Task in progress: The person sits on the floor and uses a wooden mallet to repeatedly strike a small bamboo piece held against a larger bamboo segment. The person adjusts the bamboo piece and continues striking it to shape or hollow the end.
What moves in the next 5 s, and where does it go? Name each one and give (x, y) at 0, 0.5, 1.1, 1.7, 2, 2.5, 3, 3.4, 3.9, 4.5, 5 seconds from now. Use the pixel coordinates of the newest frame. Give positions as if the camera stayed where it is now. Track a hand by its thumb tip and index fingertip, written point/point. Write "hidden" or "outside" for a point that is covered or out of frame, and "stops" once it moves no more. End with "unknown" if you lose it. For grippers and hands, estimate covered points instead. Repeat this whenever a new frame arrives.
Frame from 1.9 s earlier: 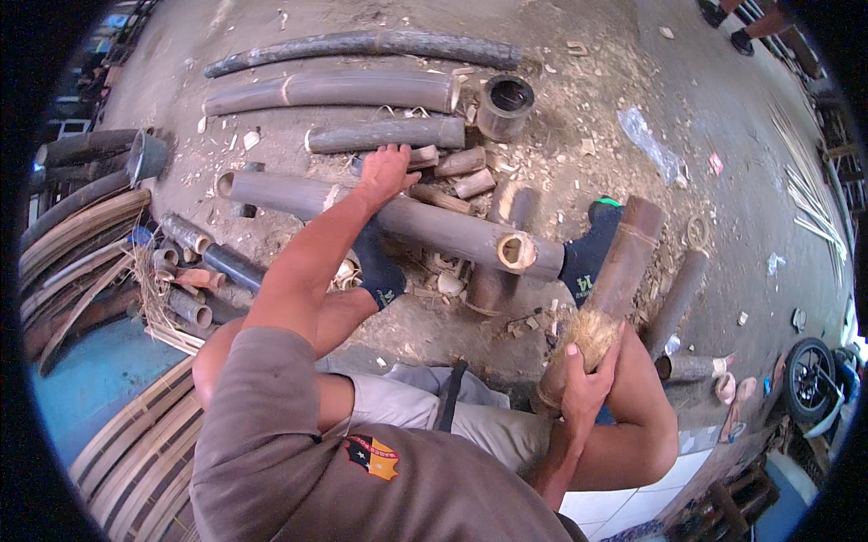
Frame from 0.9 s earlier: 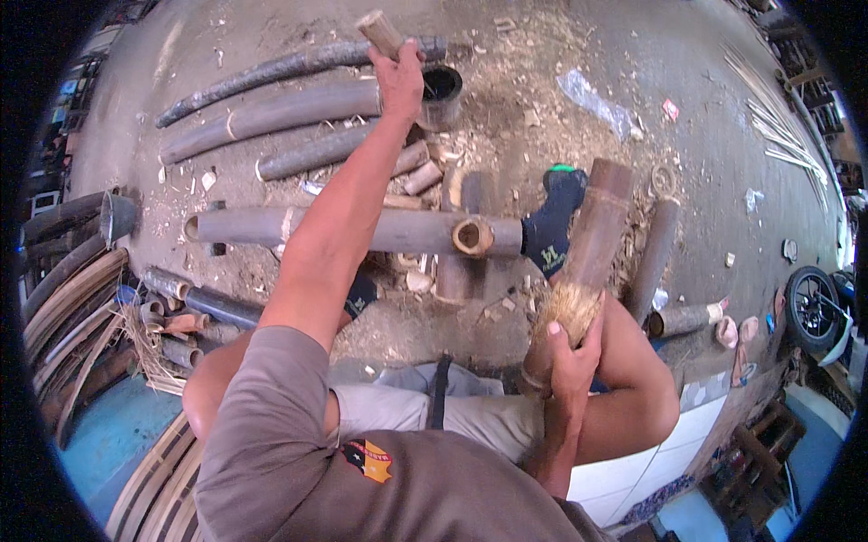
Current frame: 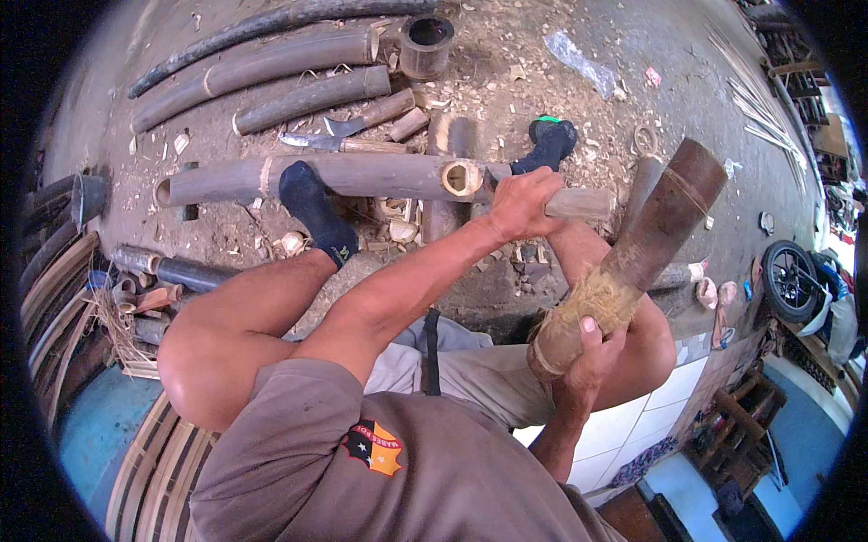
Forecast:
bamboo mallet with frayed middle: (629, 260) (631, 260) (621, 245) (596, 255) (608, 254) (652, 282) (669, 285) (662, 281) (644, 266) (597, 264) (613, 264)
wide chisel with pale wooden handle: (553, 199) (549, 194) (545, 191) (541, 188) (545, 185) (558, 227) (544, 208) (546, 207) (538, 205) (532, 202) (538, 192)
left hand: (562, 223)/(556, 192) (557, 217)/(552, 189) (553, 208)/(546, 184) (550, 206)/(541, 185) (551, 203)/(543, 183) (563, 244)/(566, 217) (553, 224)/(544, 203) (556, 222)/(546, 202) (546, 221)/(537, 202) (538, 216)/(531, 198) (541, 202)/(543, 172)
right hand: (582, 320)/(606, 290) (581, 319)/(605, 288) (587, 292)/(615, 278) (578, 291)/(590, 273) (592, 286)/(598, 270) (635, 312)/(638, 293) (635, 321)/(648, 294) (610, 301)/(624, 288) (604, 294)/(620, 278) (574, 287)/(588, 272) (592, 296)/(608, 276)

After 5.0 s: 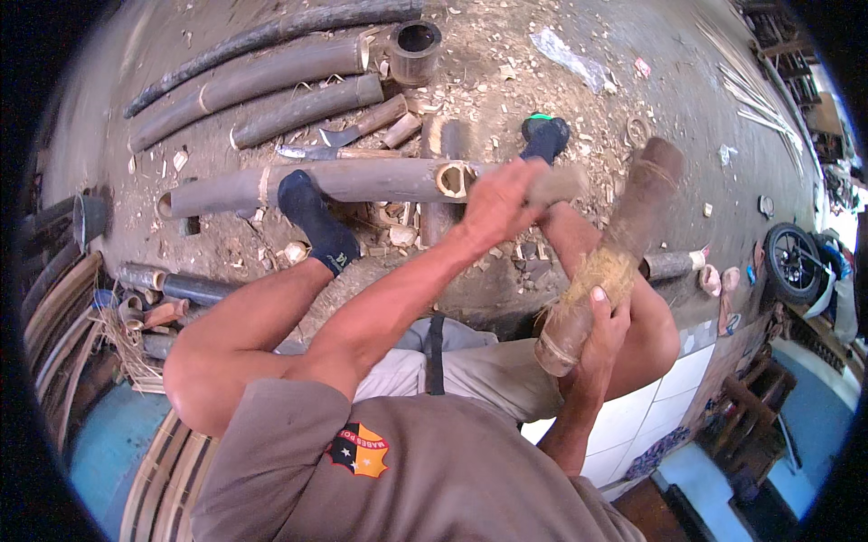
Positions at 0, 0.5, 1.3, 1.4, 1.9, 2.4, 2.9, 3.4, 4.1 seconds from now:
bamboo mallet with frayed middle: (613, 257) (512, 174) (369, 146) (313, 119) (332, 133) (379, 148) (681, 215) (603, 232) (569, 217)
wide chisel with pale wooden handle: (536, 190) (386, 147) (390, 171) (378, 164) (391, 166) (406, 187) (564, 234) (416, 120) (348, 143)
chisel with brown wooden handle: (370, 122) (370, 122) hidden hidden hidden hidden hidden hidden (399, 124)
left hand: (540, 200)/(540, 170) (407, 135)/(408, 141) (411, 150)/(407, 144) (408, 160)/(404, 155) (416, 159)/(409, 153) (419, 161)/(417, 158) (577, 248)/(568, 219) (428, 135)/(415, 112) (407, 124)/(382, 118)
right hand: (594, 290)/(609, 270) (503, 256)/(551, 180) (427, 187)/(380, 112) (391, 190)/(339, 103) (399, 174)/(330, 98) (443, 190)/(394, 120) (642, 270)/(671, 237) (587, 272)/(601, 248) (546, 257)/(571, 229)

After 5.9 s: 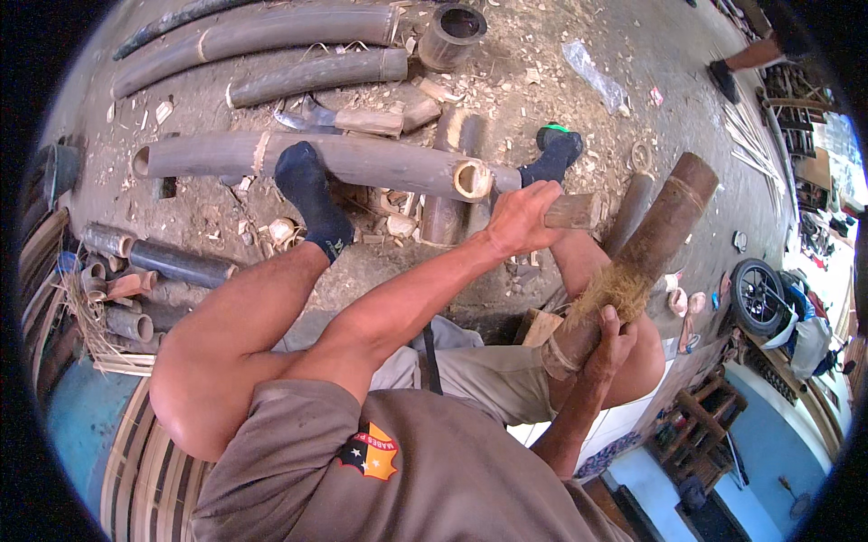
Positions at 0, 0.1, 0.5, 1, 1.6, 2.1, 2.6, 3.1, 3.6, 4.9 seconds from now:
bamboo mallet with frayed middle: (635, 268) (635, 266) (733, 281) (627, 200) (720, 223) (620, 214) (613, 256) (626, 293) (617, 286) (679, 323)
chisel with brown wooden handle: (556, 211) (556, 209) (549, 169) (552, 161) (553, 163) (541, 170) (432, 92) (567, 205) (557, 205) (544, 180)
left hand: (563, 228)/(556, 201) (564, 226)/(556, 198) (567, 190)/(551, 165) (568, 177)/(548, 157) (553, 183)/(540, 162) (541, 188)/(532, 168) (464, 103)/(449, 94) (563, 225)/(574, 191) (550, 209)/(570, 189) (543, 184)/(552, 160)
right hand: (607, 305)/(619, 288) (611, 303)/(619, 287) (656, 308)/(680, 284) (641, 231)/(671, 200) (694, 236)/(689, 222) (608, 246)/(619, 222) (603, 295)/(626, 262) (608, 333)/(622, 307) (596, 334)/(616, 304) (593, 295)/(622, 285)

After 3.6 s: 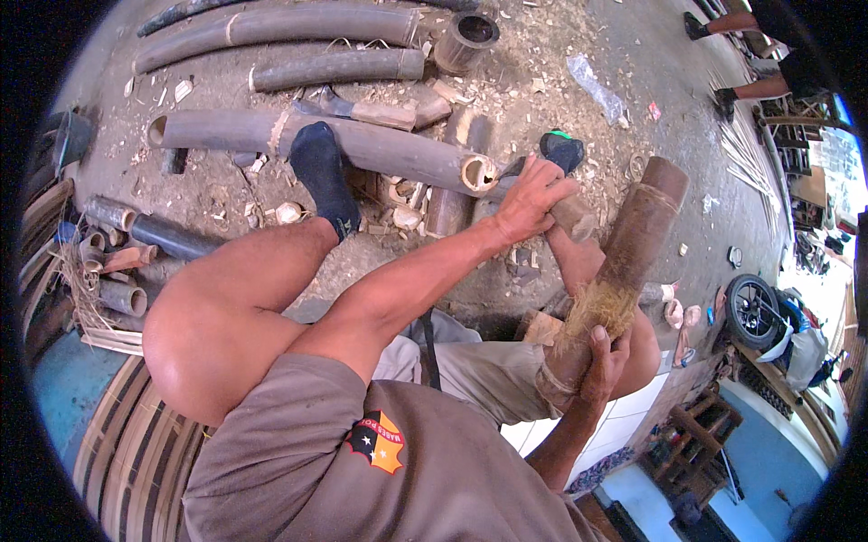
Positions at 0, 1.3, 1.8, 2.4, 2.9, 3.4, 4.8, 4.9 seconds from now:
bamboo mallet with frayed middle: (617, 282) (678, 321) (586, 249) (667, 288) (656, 268) (633, 255) (584, 239) (585, 234)
chisel with brown wooden handle: (559, 206) (547, 181) (544, 181) (551, 177) (550, 177) (549, 174) (477, 112) (463, 95)
left hand: (552, 210)/(572, 190) (545, 186)/(555, 161) (538, 187)/(552, 162) (535, 177)/(552, 158) (541, 184)/(558, 160) (540, 181)/(553, 152) (498, 122)/(474, 103) (490, 104)/(464, 89)
right hand: (599, 327)/(616, 302) (594, 294)/(621, 286) (567, 279)/(601, 267) (651, 305)/(655, 297) (627, 296)/(635, 285) (578, 277)/(605, 273) (560, 259)/(577, 244) (561, 258)/(575, 243)

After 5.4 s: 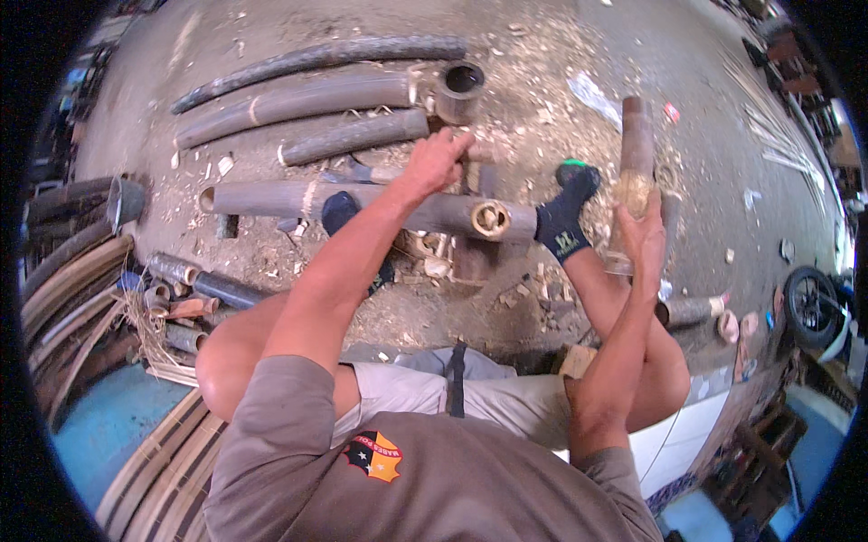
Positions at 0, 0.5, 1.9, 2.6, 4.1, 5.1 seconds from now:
bamboo mallet with frayed middle: (633, 187) (617, 193) (612, 198) stops
chisel with brown wooden handle: (454, 146) (432, 156) (489, 267) (469, 256) (526, 223) (465, 170)
left hand: (458, 165)/(469, 143) (427, 170)/(432, 146) (481, 249)/(467, 202) (472, 232)/(473, 196) (495, 219)/(474, 193) (448, 158)/(482, 167)
right hand: (619, 207)/(652, 190) (605, 213)/(637, 191) (482, 281)/(493, 270) (460, 244)/(460, 246) (520, 252)/(531, 238) (438, 150)/(447, 144)

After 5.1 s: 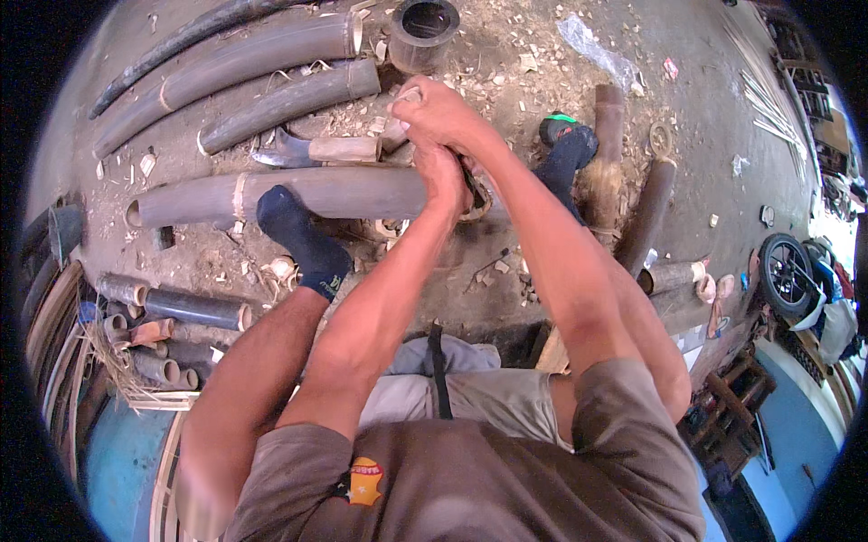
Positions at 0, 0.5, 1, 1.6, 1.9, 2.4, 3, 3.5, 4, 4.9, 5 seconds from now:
chisel with brown wooden handle: (431, 133) (538, 162) (548, 175) (507, 130) (387, 219) (432, 132) (507, 132) (387, 186) (469, 134) (508, 158) (518, 196)
left hand: (410, 121)/(453, 127) (538, 136)/(538, 168) (546, 154)/(540, 172) (500, 102)/(485, 142) (411, 185)/(409, 174) (431, 137)/(438, 147) (501, 107)/(482, 148) (394, 166)/(428, 162) (472, 130)/(455, 137) (479, 138)/(475, 147) (529, 142)/(494, 157)
right hand: (396, 111)/(406, 98) (545, 120)/(552, 116) (559, 139)/(571, 139) (511, 89)/(518, 85) (352, 184)/(346, 163) (401, 115)/(399, 100) (516, 92)/(525, 89) (357, 175)/(355, 148) (465, 86)/(468, 76) (520, 140)/(525, 106) (533, 201)/(544, 166)

